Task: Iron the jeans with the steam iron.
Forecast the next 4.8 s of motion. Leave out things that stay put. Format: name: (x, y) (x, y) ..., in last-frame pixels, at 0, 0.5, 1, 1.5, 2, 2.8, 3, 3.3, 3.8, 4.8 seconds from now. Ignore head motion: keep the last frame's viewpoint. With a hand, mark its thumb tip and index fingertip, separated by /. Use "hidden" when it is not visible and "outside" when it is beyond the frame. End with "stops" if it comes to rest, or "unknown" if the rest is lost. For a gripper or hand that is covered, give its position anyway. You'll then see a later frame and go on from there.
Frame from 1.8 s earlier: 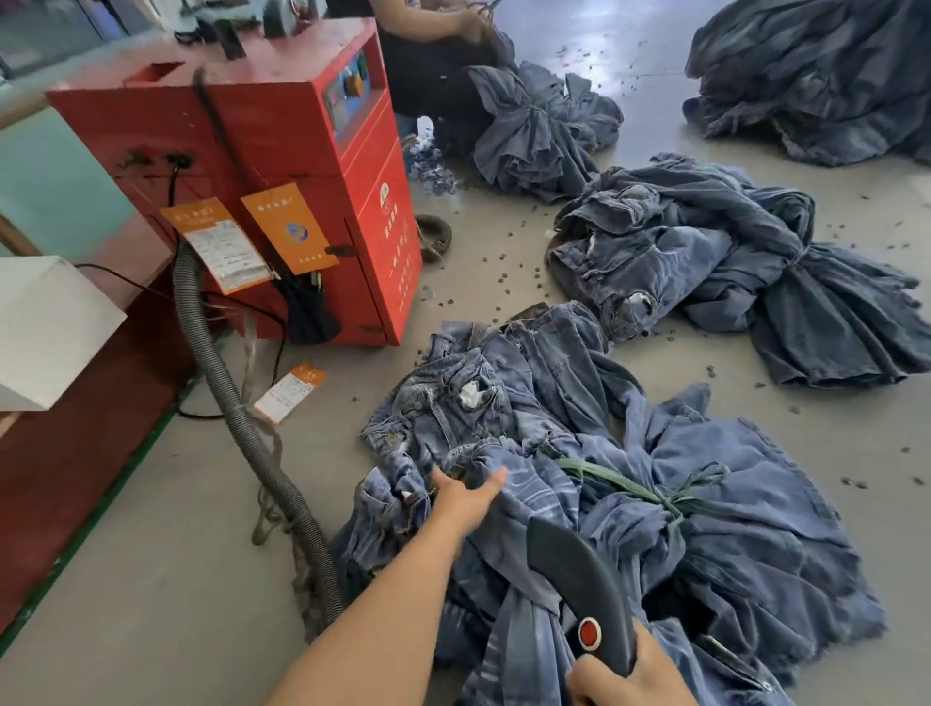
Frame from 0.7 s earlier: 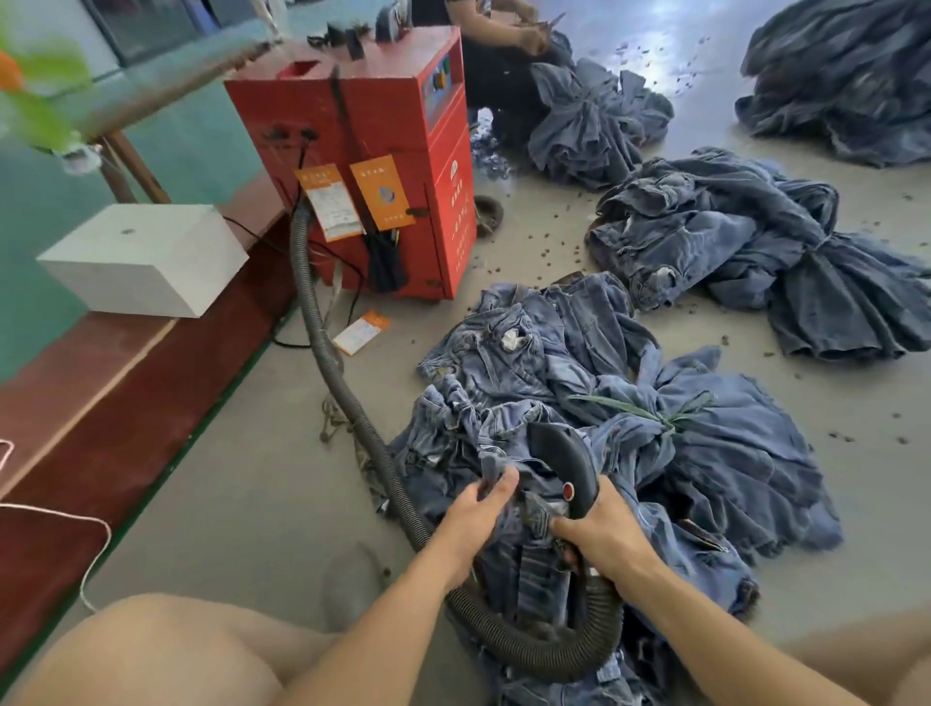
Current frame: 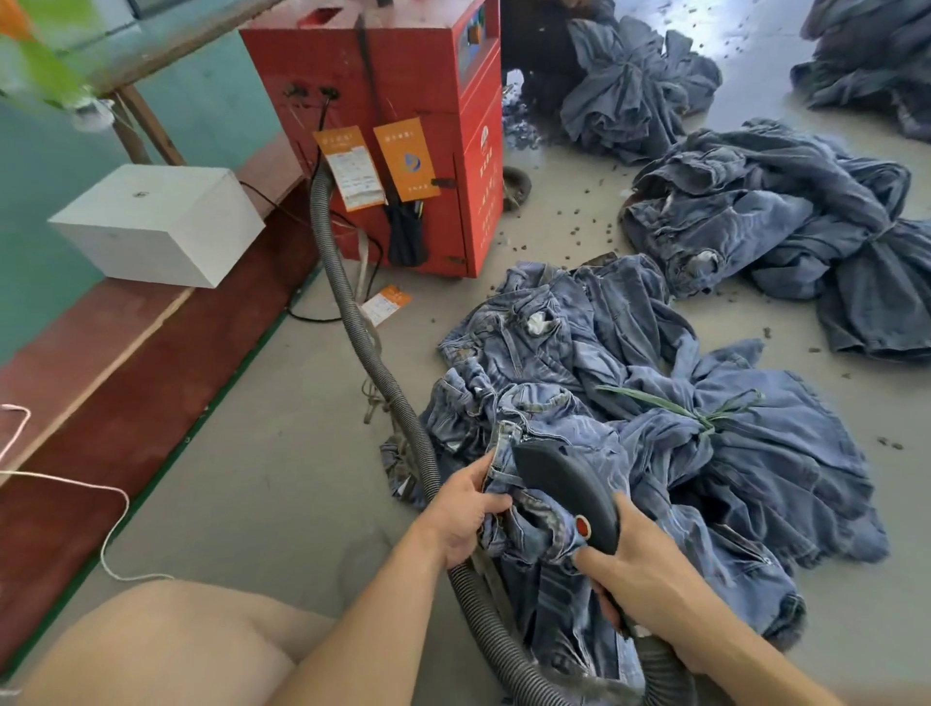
black handheld steam iron with hose: (575, 492) (548, 460) (578, 445) (625, 431) (602, 447) (588, 421) (592, 443) (634, 405) (588, 431) (609, 431)
blue denim jeans: (535, 517) (529, 515) (531, 509) (551, 484) (556, 489) (557, 502) (561, 501) (569, 478) (553, 497) (536, 475)
left hand: (508, 511)/(522, 458) (486, 528)/(506, 468) (479, 526)/(496, 465) (487, 436)/(512, 459) (522, 456)/(530, 434) (518, 446)/(536, 424) (542, 428)/(548, 420) (535, 444)/(544, 427) (526, 445)/(538, 424) (484, 461)/(495, 439)
right hand: (579, 553)/(585, 531) (554, 513)/(560, 496) (582, 499)/(583, 479) (617, 492)/(630, 476) (606, 511)/(610, 489) (587, 475)/(601, 458) (594, 497)/(603, 482) (624, 461)/(635, 442) (589, 488)/(600, 470) (598, 482)/(599, 472)

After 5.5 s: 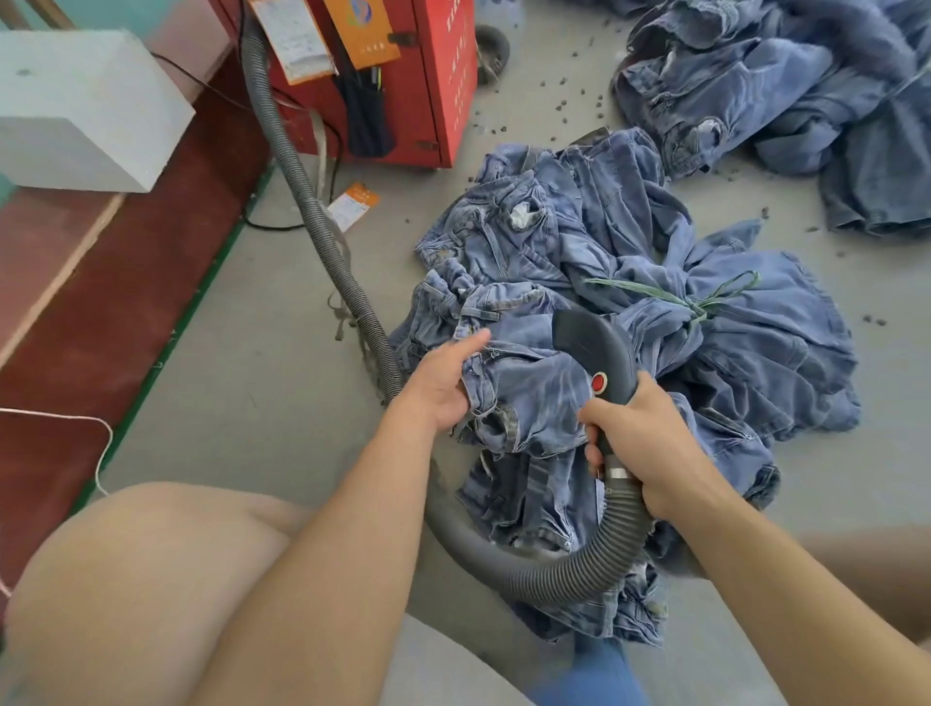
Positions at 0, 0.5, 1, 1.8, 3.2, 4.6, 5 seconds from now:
black handheld steam iron with hose: (601, 354) (604, 368) (578, 383) (643, 340) (606, 301) (554, 374) (685, 334)
blue denim jeans: (527, 390) (533, 393) (531, 375) (554, 371) (518, 347) (517, 333) (528, 349)
left hand: (497, 340)/(500, 343) (480, 342)/(485, 343) (494, 333)/(502, 335) (525, 368)/(524, 361) (459, 294)/(494, 307) (472, 285)/(477, 299) (462, 278)/(461, 303)
right hand: (584, 417)/(602, 398) (590, 437)/(606, 415) (569, 454)/(578, 432) (618, 406)/(637, 389) (590, 362)/(604, 346) (534, 434)/(545, 419) (634, 380)/(649, 370)

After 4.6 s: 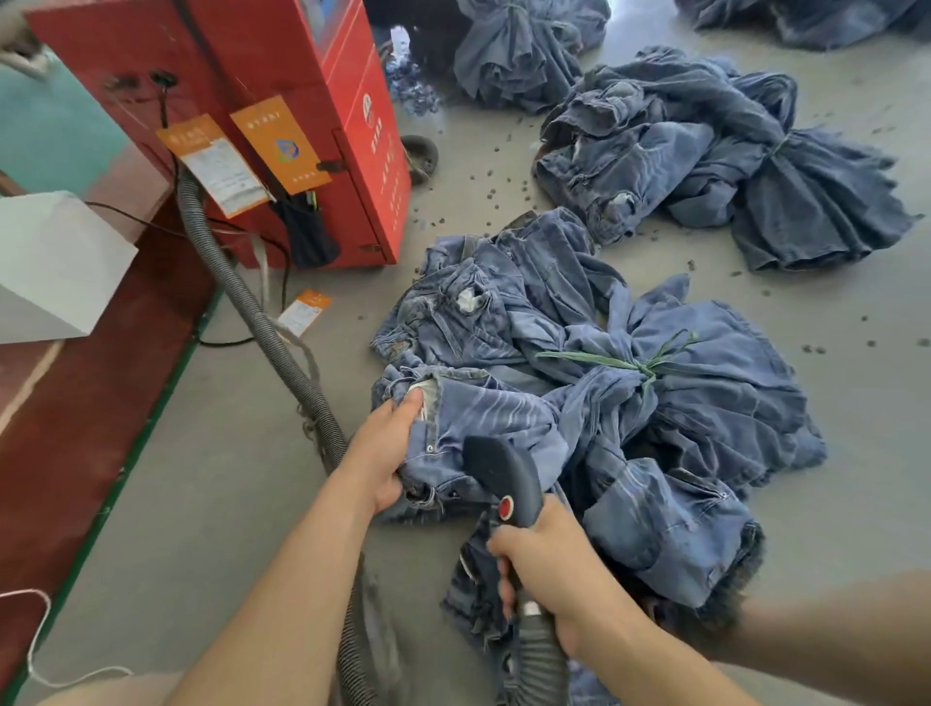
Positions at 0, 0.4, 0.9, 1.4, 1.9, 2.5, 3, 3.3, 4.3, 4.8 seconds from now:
black handheld steam iron with hose: (511, 477) (631, 415) (562, 429) (513, 434) (492, 426) (502, 422) (555, 399) (559, 432) (526, 419) (509, 421)
blue denim jeans: (473, 429) (486, 445) (474, 436) (452, 426) (444, 428) (439, 410) (493, 420) (475, 411) (453, 415) (451, 420)
left hand: (419, 391)/(428, 400) (406, 387)/(413, 406) (439, 429)/(433, 373) (415, 384)/(447, 380) (390, 371)/(456, 377) (373, 356)/(442, 361) (466, 351)/(459, 355) (445, 386)/(429, 394) (419, 384)/(443, 381) (417, 377)/(443, 393)
right hand: (499, 550)/(509, 528) (592, 469)/(604, 457) (557, 507)/(563, 481) (518, 497)/(524, 477) (488, 487)/(506, 469) (499, 503)/(515, 477) (554, 471)/(561, 451) (564, 499)/(574, 480) (535, 489)/(535, 464) (514, 476)/(523, 456)

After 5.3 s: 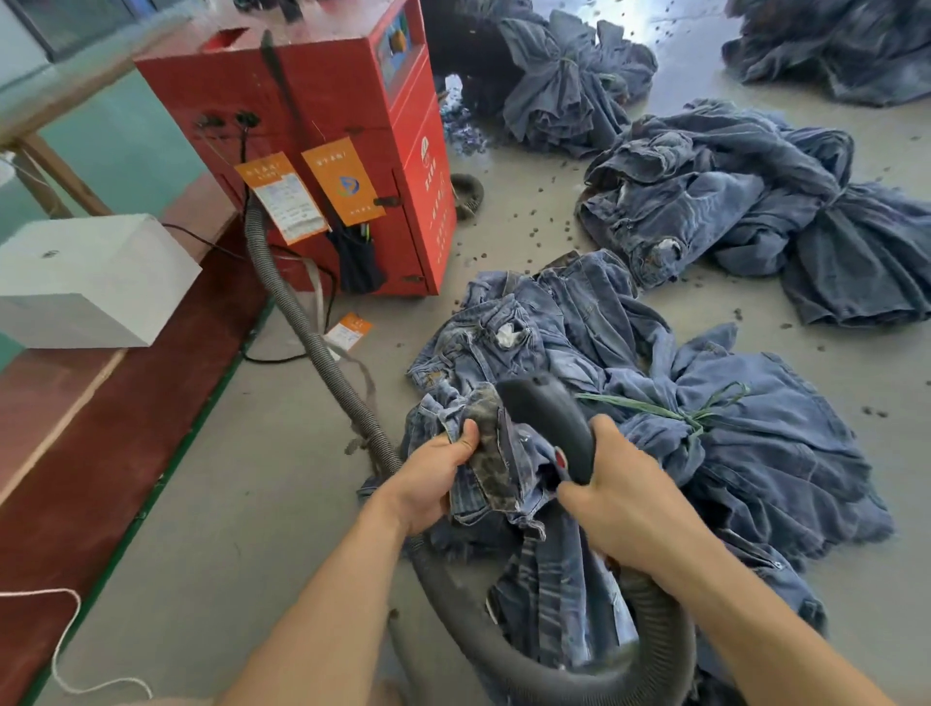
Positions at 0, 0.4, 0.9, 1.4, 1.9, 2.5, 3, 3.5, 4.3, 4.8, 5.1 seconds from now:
black handheld steam iron with hose: (557, 421) (549, 422) (565, 446) (559, 469) (605, 407) (581, 481) (540, 463) (632, 458) (582, 428) (546, 460) (576, 416)
blue denim jeans: (506, 463) (505, 473) (496, 469) (494, 466) (512, 466) (498, 465) (502, 477) (525, 459) (511, 465) (504, 476) (511, 463)
left hand: (478, 422)/(489, 444) (482, 420)/(490, 443) (469, 423)/(497, 447) (469, 416)/(500, 444) (458, 415)/(503, 439) (465, 409)/(501, 437) (459, 408)/(502, 439) (469, 398)/(496, 411) (460, 414)/(501, 426) (466, 392)/(511, 408) (461, 401)/(508, 414)
right hand: (555, 476)/(577, 464) (547, 475)/(569, 463) (571, 505)/(588, 484) (566, 540)/(582, 514) (605, 475)/(613, 456) (593, 553)/(598, 528) (558, 525)/(559, 504) (629, 533)/(639, 515) (578, 495)/(582, 476) (546, 536)/(561, 512) (572, 472)/(585, 456)

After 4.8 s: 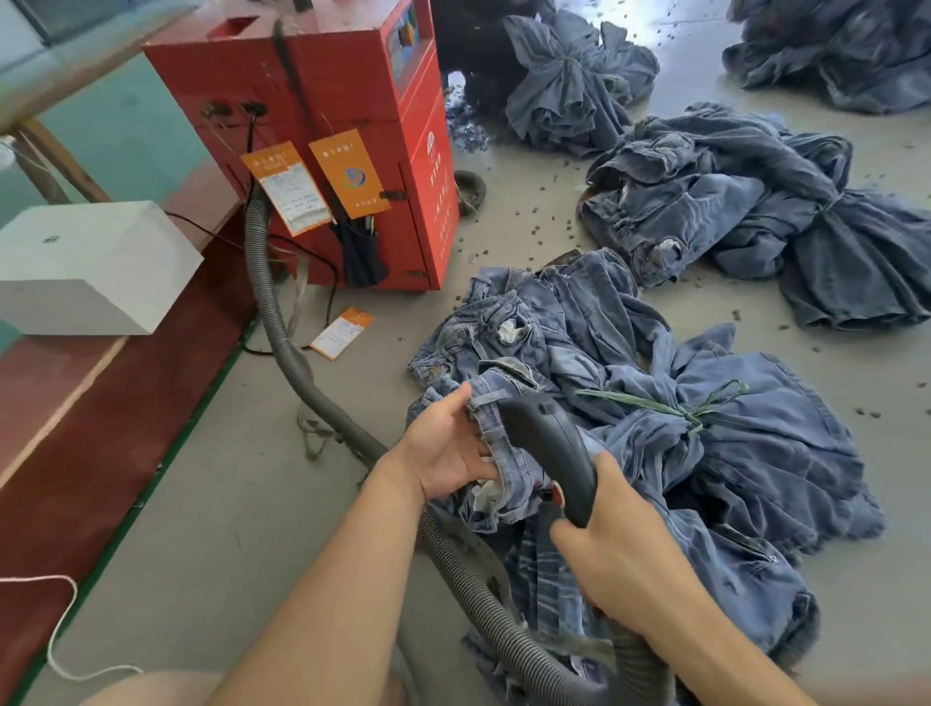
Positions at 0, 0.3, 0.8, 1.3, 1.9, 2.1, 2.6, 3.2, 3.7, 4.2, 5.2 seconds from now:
black handheld steam iron with hose: (554, 448) (584, 407) (631, 412) (603, 467) (620, 482) (621, 480) (584, 491) (540, 474) (526, 428) (529, 425) (614, 414)
blue denim jeans: (509, 466) (516, 453) (528, 447) (508, 456) (515, 438) (515, 445) (509, 437) (513, 437) (505, 453) (504, 453) (529, 452)
left hand: (473, 383)/(517, 399) (467, 392)/(513, 405) (444, 370)/(494, 388) (482, 470)/(473, 476) (555, 471)/(482, 458) (499, 468)/(495, 464) (440, 451)/(461, 446) (454, 434)/(480, 437) (465, 448)/(487, 453) (466, 447)/(494, 440) (454, 393)/(504, 430)
right hand: (554, 523)/(569, 500) (579, 461)/(592, 446) (618, 474)/(631, 463) (606, 539)/(607, 514) (620, 556)/(621, 529) (625, 557)/(627, 533) (592, 552)/(601, 538) (544, 528)/(557, 510) (541, 489)/(542, 473) (538, 475)/(544, 462) (611, 483)/(620, 463)

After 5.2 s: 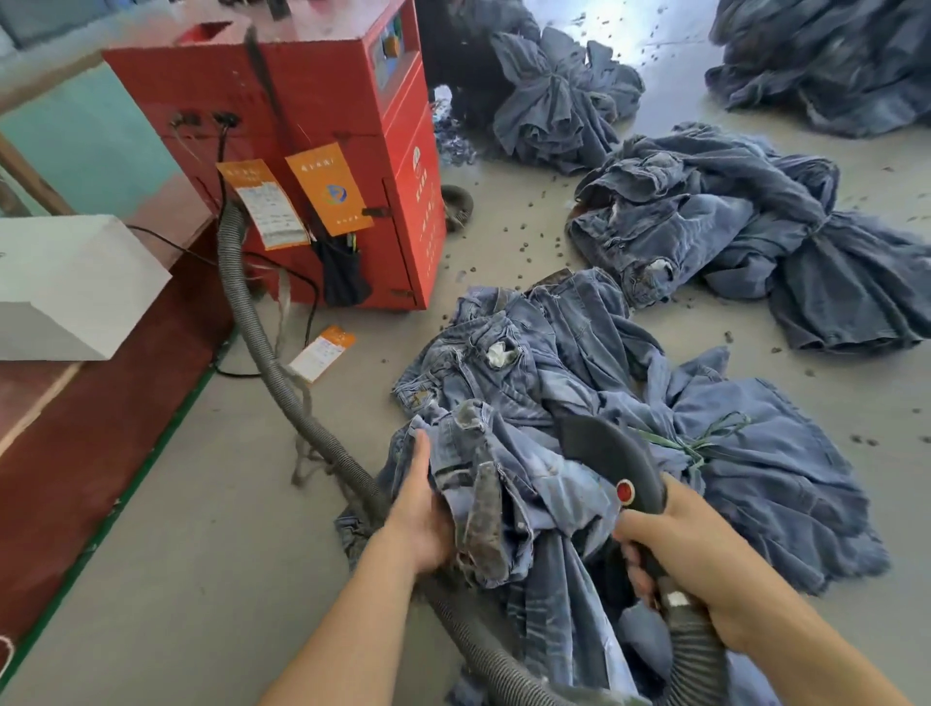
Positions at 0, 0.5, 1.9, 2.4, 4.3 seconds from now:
black handheld steam iron with hose: (618, 461) (642, 473) (591, 599) (547, 544) (572, 489)
blue denim jeans: (524, 495) (546, 545) (535, 597) (524, 587) (545, 592)
left hand: (442, 431)/(495, 470) outside/(475, 705) (426, 496)/(475, 490) (452, 476)/(517, 486) (578, 646)/(552, 634)
right hand: (618, 542)/(627, 518) (635, 563)/(645, 531) outside/(604, 665) (564, 620)/(575, 598) (586, 543)/(585, 545)

